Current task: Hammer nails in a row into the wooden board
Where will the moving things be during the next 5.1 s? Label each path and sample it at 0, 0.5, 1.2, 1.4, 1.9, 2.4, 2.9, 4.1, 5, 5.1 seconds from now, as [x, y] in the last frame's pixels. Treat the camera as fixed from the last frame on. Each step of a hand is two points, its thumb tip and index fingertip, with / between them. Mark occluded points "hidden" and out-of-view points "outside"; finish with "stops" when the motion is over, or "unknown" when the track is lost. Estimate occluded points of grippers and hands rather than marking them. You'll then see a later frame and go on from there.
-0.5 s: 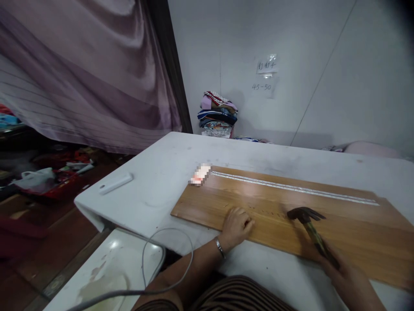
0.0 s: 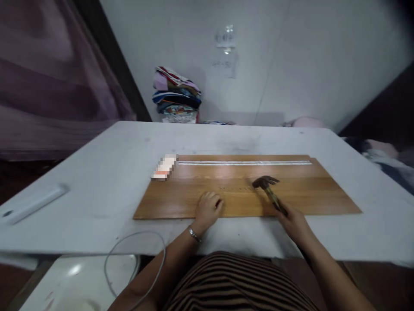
left hand: [222, 201]/[223, 204] [223, 201]/[223, 203] [198, 187]/[199, 187] [198, 191]/[198, 192] [198, 192]/[197, 195] [199, 193]/[198, 197] [199, 195]/[200, 198] [206, 196]/[208, 195] stops

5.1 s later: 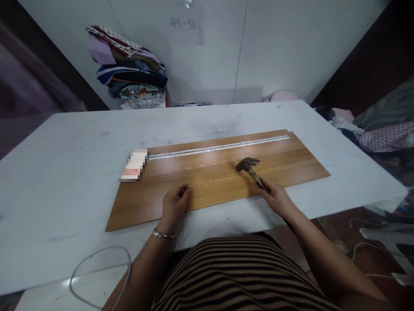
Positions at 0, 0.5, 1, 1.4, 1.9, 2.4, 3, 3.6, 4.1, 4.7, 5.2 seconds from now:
left hand: [188, 189]/[189, 187] [191, 192]/[192, 187] [190, 191]/[191, 188] [191, 192]/[192, 189] [191, 189]/[190, 186] [195, 188]/[197, 182] [195, 188]/[196, 182] [196, 190]/[200, 191] [197, 188]/[200, 188] stops

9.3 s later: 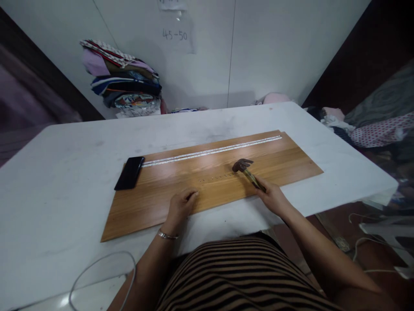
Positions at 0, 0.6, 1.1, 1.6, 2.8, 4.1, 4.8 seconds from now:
claw hammer with yellow-black handle: [248, 174] [249, 174] [248, 174] [251, 173] [261, 175] [255, 173] [254, 173]
small metal nail: hidden hidden hidden [210, 181] [237, 170] stops
left hand: [196, 194]/[198, 194] [196, 193]/[197, 194] [197, 193]/[198, 195] [209, 183]/[211, 183] [236, 171]/[237, 172] stops
right hand: [257, 190]/[249, 176] [257, 190]/[250, 175] [257, 191]/[249, 176] [259, 190]/[252, 175] [268, 192]/[263, 178] [263, 191]/[257, 175] [263, 191]/[256, 176]

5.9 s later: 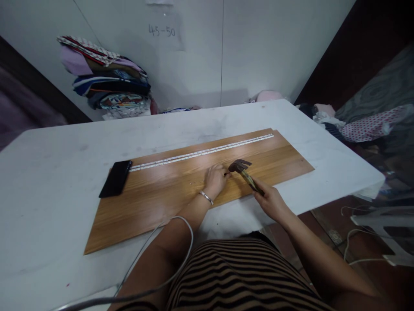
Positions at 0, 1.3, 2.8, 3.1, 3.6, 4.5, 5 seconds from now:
left hand: [230, 175]/[229, 175] [225, 175]/[225, 177] [179, 198]/[179, 201] stops

